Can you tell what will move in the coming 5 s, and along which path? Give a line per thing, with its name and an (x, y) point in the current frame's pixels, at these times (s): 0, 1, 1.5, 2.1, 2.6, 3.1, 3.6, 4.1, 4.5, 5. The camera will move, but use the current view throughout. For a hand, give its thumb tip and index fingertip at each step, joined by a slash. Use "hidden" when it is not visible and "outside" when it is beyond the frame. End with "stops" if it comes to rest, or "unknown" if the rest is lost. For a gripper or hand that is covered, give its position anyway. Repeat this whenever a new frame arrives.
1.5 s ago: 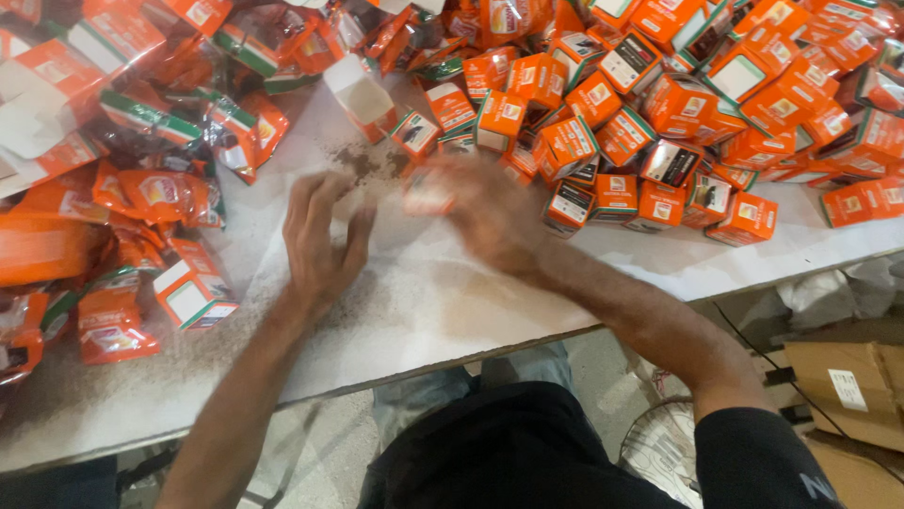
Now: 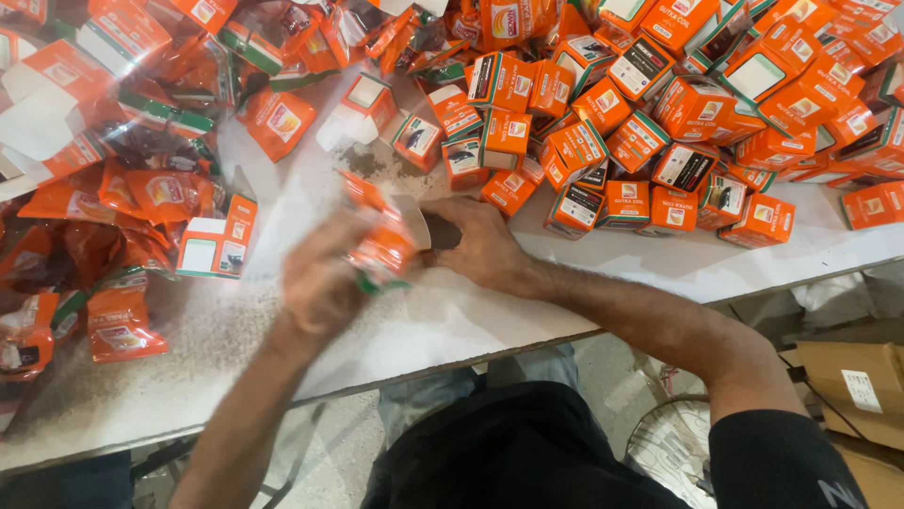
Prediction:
small orange carton: (414, 226) (400, 233) (404, 234) (416, 232) (409, 226) (542, 31) stops
small orange carton: (363, 107) (363, 107) (363, 107) (363, 107) (363, 107) (388, 191) (402, 222) (401, 219) (399, 220) (395, 224)
orange and green plastic pouch: (379, 233) (400, 229) hidden hidden hidden hidden hidden hidden hidden hidden
orange and green plastic pouch: (278, 120) (278, 120) (278, 120) (278, 120) (278, 120) (278, 120) (305, 133) (362, 232) (400, 227) (398, 228)
left hand: (387, 260)/(351, 259) (402, 216)/(400, 208) (404, 222)/(403, 218) (411, 247)/(404, 233) (378, 239)/(384, 203) (355, 182)/(363, 165) (328, 126)/(294, 83) (390, 243)/(369, 257) (402, 238)/(400, 212) (402, 212)/(405, 207)
right hand: (416, 264)/(418, 206) (430, 256)/(416, 209) (418, 260)/(419, 221) (424, 250)/(432, 204) (425, 241)/(419, 196) (428, 215)/(409, 164) (416, 252)/(415, 195) (413, 252)/(406, 207) (419, 249)/(414, 207) (419, 255)/(418, 199)

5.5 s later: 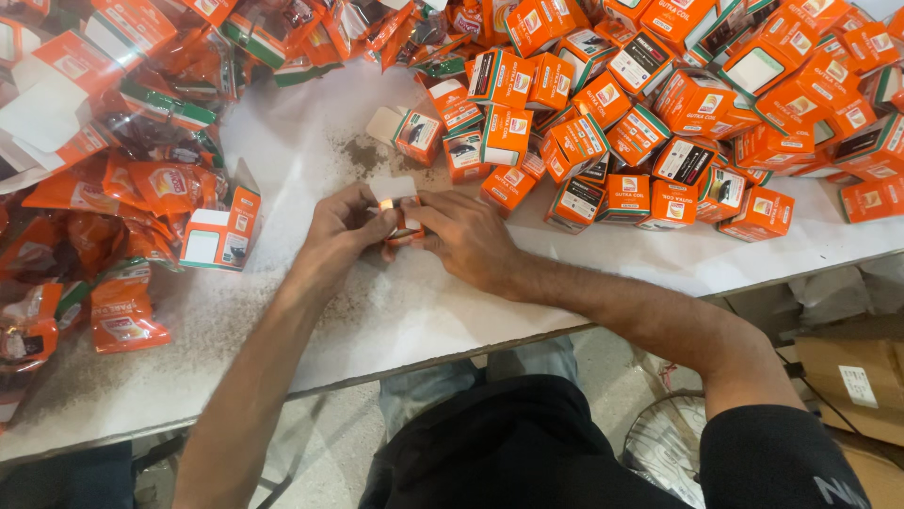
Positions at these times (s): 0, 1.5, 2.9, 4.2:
small orange carton: (400, 219) (604, 29) stops
small orange carton: (220, 230) (280, 233) (415, 226) (402, 224)
orange and green plastic pouch: (172, 184) (172, 184) (399, 223) hidden
left hand: (393, 215)/(392, 212) (299, 233)/(249, 214) (404, 234)/(398, 218) (398, 220)/(400, 211)
right hand: (416, 244)/(408, 207) (413, 237)/(415, 180) (421, 255)/(415, 203) (424, 252)/(407, 211)

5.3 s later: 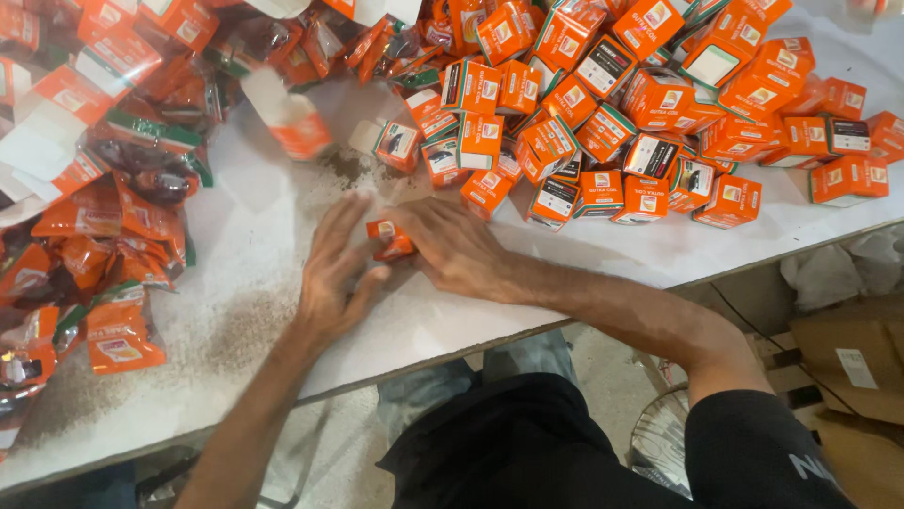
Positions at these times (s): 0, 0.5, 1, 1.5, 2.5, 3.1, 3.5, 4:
small orange carton: (391, 238) (595, 237) stops
small orange carton: (292, 119) (328, 132) (404, 221) (402, 232) (397, 231) (392, 228) (397, 229) (409, 229)
orange and green plastic pouch: (150, 221) (150, 221) (150, 221) (199, 217) (397, 233) (391, 230) hidden hidden
left hand: (385, 264)/(379, 234) (366, 140)/(297, 94) (315, 216)/(289, 169) (268, 224)/(256, 192) (401, 239)/(399, 214) (390, 248)/(391, 227) (395, 231)/(398, 214) (402, 247)/(396, 236)
right hand: (411, 256)/(385, 211) (409, 236)/(400, 183) (399, 257)/(402, 178) (409, 257)/(403, 204) (420, 263)/(404, 213) (422, 257)/(403, 215) (413, 258)/(409, 222) (424, 252)/(424, 213)

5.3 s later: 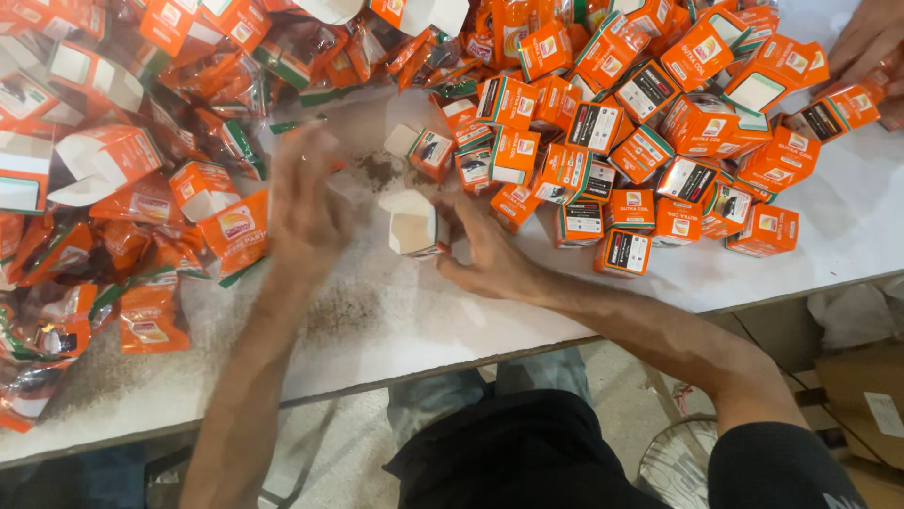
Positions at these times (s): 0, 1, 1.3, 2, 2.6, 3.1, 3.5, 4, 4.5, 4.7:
orange and green plastic pouch: (304, 150) (412, 236) (411, 231) (416, 228) (420, 231) (410, 235) hidden hidden hidden hidden
left hand: (332, 187)/(325, 137) (426, 261)/(407, 219) (425, 248)/(418, 229) (423, 236)/(410, 225) (414, 237)/(411, 228) (403, 234)/(372, 202) (402, 231)/(399, 222) (405, 235)/(412, 211) (419, 254)/(412, 242) (412, 267)/(409, 256)
right hand: (430, 259)/(428, 200) (439, 261)/(431, 215) (438, 262)/(433, 215) (433, 259)/(431, 212) (429, 263)/(426, 216) (432, 263)/(430, 202) (445, 259)/(415, 219) (442, 260)/(429, 230) (438, 259)/(439, 229) (437, 262)/(437, 229)

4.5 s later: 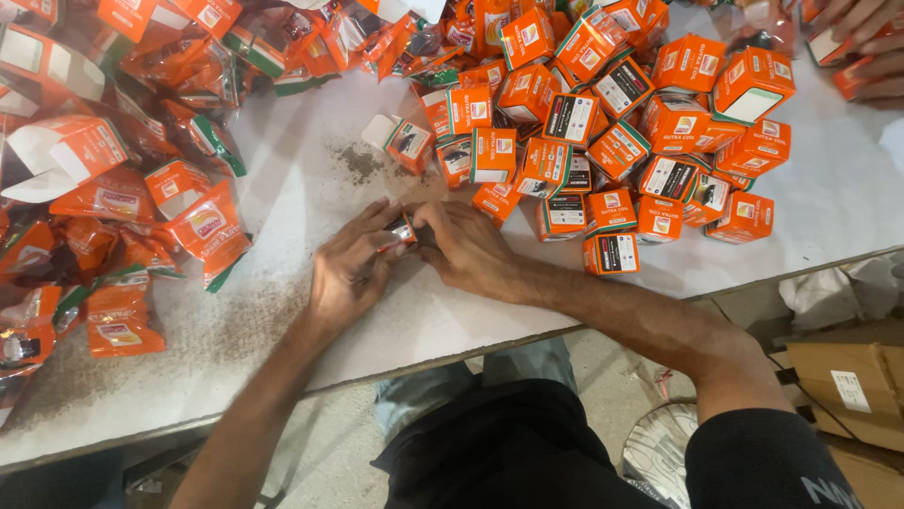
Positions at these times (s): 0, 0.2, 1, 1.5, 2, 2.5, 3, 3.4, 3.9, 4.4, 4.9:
small orange carton: (571, 117) (571, 117) (570, 124) (678, 84) hidden hidden hidden hidden hidden hidden hidden
small orange carton: (400, 232) (402, 238) (491, 202) (607, 171) hidden hidden hidden hidden hidden hidden hidden
small orange carton: hidden hidden hidden hidden (534, 157) (428, 285) (533, 173) (509, 169) (498, 186) (462, 200) (451, 196)
small orange carton: (408, 144) (408, 144) (408, 144) (408, 144) (408, 144) (386, 124) (201, 70) stops
orange and green plastic pouch: hidden hidden hidden hidden hidden hidden hidden (456, 90) (457, 83) (347, 166) (448, 192)
orange and green plastic pouch: hidden hidden hidden hidden hidden hidden hidden hidden hidden (387, 178) (405, 145)
heap of orange cartons: (613, 127) (613, 127) (624, 126) (696, 97) (722, 85) stops
left hand: (403, 248)/(395, 236) (396, 261)/(393, 250) (530, 248)/(480, 126) (644, 203)/(590, 99) (540, 165)/(526, 127) (384, 155)/(355, 116) (405, 172)/(388, 81) (491, 211)/(488, 151) (461, 129)/(494, 90) (385, 207)/(382, 161) (455, 227)/(451, 197)
right hand: (422, 253)/(423, 221) (421, 255)/(421, 222) (571, 244)/(644, 173) (674, 197)/(748, 107) (757, 215)/(832, 165) (457, 297)/(423, 260) (529, 201)/(549, 142) (504, 200)/(504, 155) (497, 217)/(505, 170) (465, 239)/(470, 193) (459, 240)/(463, 199)

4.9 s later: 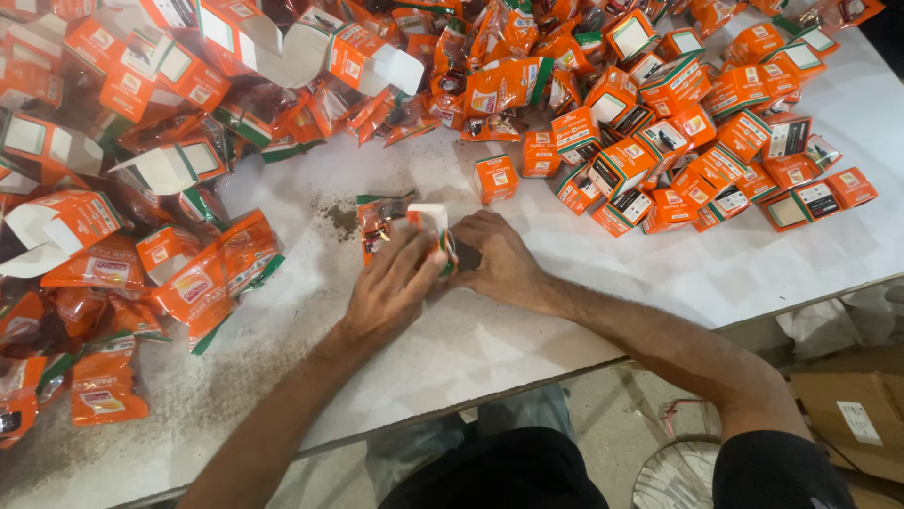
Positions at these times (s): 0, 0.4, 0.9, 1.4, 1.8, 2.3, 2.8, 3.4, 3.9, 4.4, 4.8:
small orange carton: (438, 243) (433, 246) (430, 245) (442, 256) (437, 254) (434, 251) (579, 74) stops
small orange carton: (370, 61) (370, 61) (370, 61) (370, 61) (370, 61) (370, 61) (379, 61) (443, 243) (452, 240) (443, 239) (436, 241)
orange and green plastic pouch: (381, 222) (381, 222) (381, 222) (381, 222) (381, 222) (381, 222) (381, 222) (370, 195) (442, 240) (446, 242) hidden
left hand: (442, 274)/(435, 246) (435, 254)/(431, 235) (430, 252)/(431, 235) (433, 263)/(436, 235) (437, 272)/(432, 255) (440, 287)/(432, 270) (371, 67)/(366, 21) (383, 217)/(382, 170) (434, 270)/(444, 246) (440, 243)/(425, 224) (439, 234)/(440, 225)
right hand: (447, 286)/(449, 245) (447, 284)/(445, 240) (449, 281)/(437, 239) (451, 280)/(453, 240) (449, 277)/(464, 236) (445, 286)/(444, 221) (472, 219)/(508, 154) (447, 272)/(449, 220) (452, 281)/(450, 240) (447, 279)/(442, 231) (450, 274)/(447, 225)

